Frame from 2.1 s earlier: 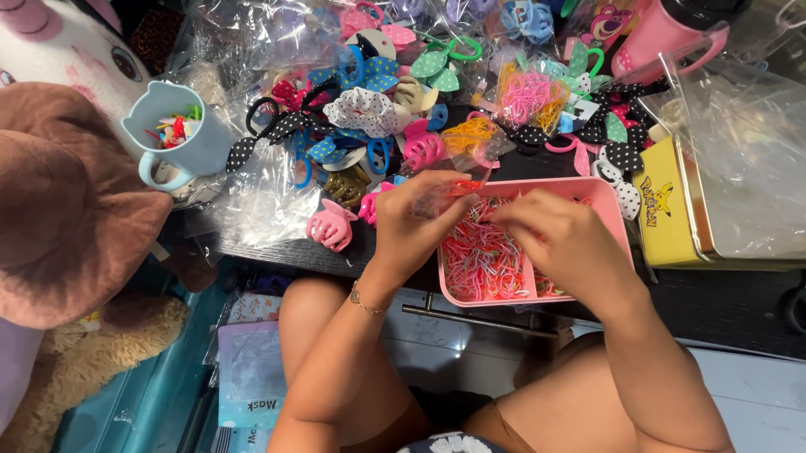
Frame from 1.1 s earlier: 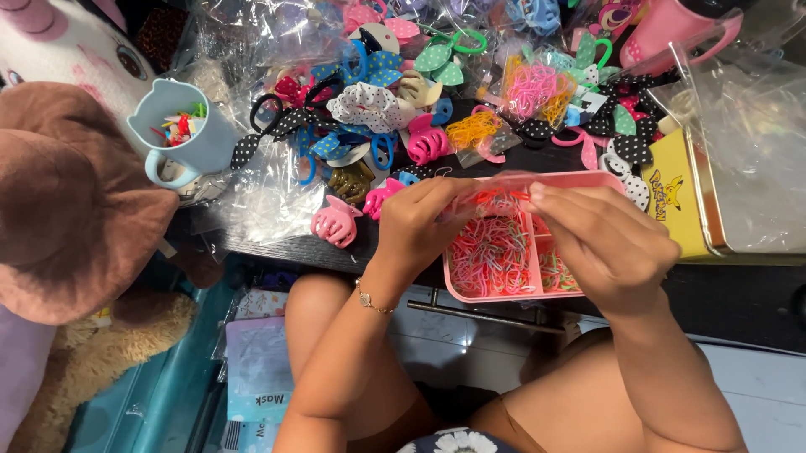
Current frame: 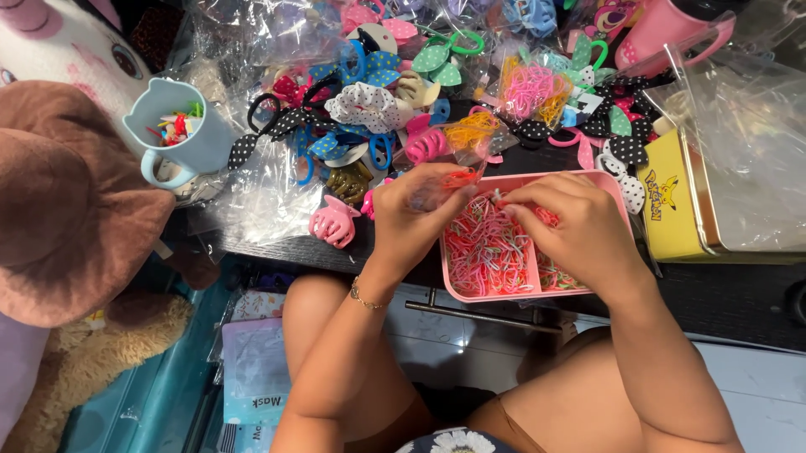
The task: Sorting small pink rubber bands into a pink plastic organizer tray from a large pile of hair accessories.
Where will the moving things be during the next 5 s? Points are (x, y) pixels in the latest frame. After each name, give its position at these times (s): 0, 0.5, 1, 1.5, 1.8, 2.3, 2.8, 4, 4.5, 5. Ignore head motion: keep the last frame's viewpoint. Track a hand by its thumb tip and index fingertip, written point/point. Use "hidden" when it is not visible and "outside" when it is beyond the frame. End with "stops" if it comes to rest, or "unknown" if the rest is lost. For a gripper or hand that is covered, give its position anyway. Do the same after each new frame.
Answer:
small clear plastic bag of red-orange rubber bands: (456, 180) (470, 188) (482, 205) (457, 177) (457, 178) (477, 203) (491, 205) (454, 167) (485, 198) (493, 192)
left hand: (474, 188)/(465, 167) (476, 195)/(475, 179) (467, 200)/(480, 193) (472, 188)/(460, 169) (473, 190)/(461, 171) (465, 197)/(473, 193) (488, 213)/(490, 194) (456, 180)/(433, 160) (485, 213)/(481, 189) (486, 212)/(484, 193)
right hand: (506, 207)/(502, 201) (523, 208)/(522, 205) (528, 204)/(505, 204) (490, 233)/(488, 215) (498, 225)/(488, 218) (545, 226)/(535, 228) (502, 224)/(507, 209) (483, 245)/(483, 242) (546, 227)/(548, 214) (553, 211)/(568, 194)

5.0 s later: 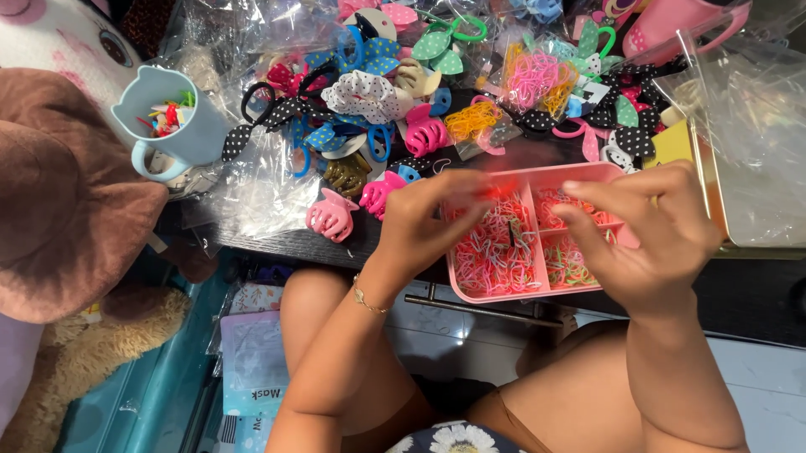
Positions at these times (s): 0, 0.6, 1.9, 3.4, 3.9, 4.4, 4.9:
small clear plastic bag of red-orange rubber bands: (496, 186) (480, 175) (483, 173) stops
left hand: (489, 207)/(487, 187) (480, 190)/(465, 169) (485, 197)/(474, 174) (481, 186)/(466, 167) stops
right hand: (559, 206)/(575, 189) (514, 222)/(518, 199) (531, 229)/(522, 223) (486, 238)/(485, 237) (476, 268)/(470, 245) (490, 234)/(476, 229) (500, 219)/(484, 220)

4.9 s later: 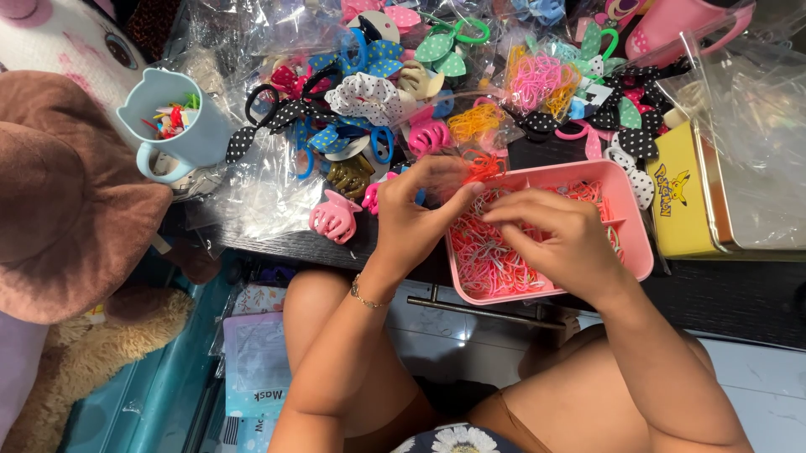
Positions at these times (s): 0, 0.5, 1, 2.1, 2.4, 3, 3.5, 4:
small clear plastic bag of red-orange rubber bands: (481, 169) (496, 198) (504, 207) (468, 165) (469, 166) (473, 168) (475, 170) (479, 170)
left hand: (484, 187)/(469, 168) (475, 194)/(481, 187) (475, 207)/(491, 199) (469, 181)/(451, 175) (473, 182)/(453, 178) (474, 185)/(456, 180) (480, 186)/(461, 180) (483, 188)/(465, 180)
right hand: (500, 219)/(485, 220) (565, 220)/(553, 225) (555, 211)/(532, 207) (498, 223)/(491, 222) (501, 234)/(492, 235) (492, 243)/(495, 240) (488, 242)/(492, 238) (486, 245)/(487, 242)

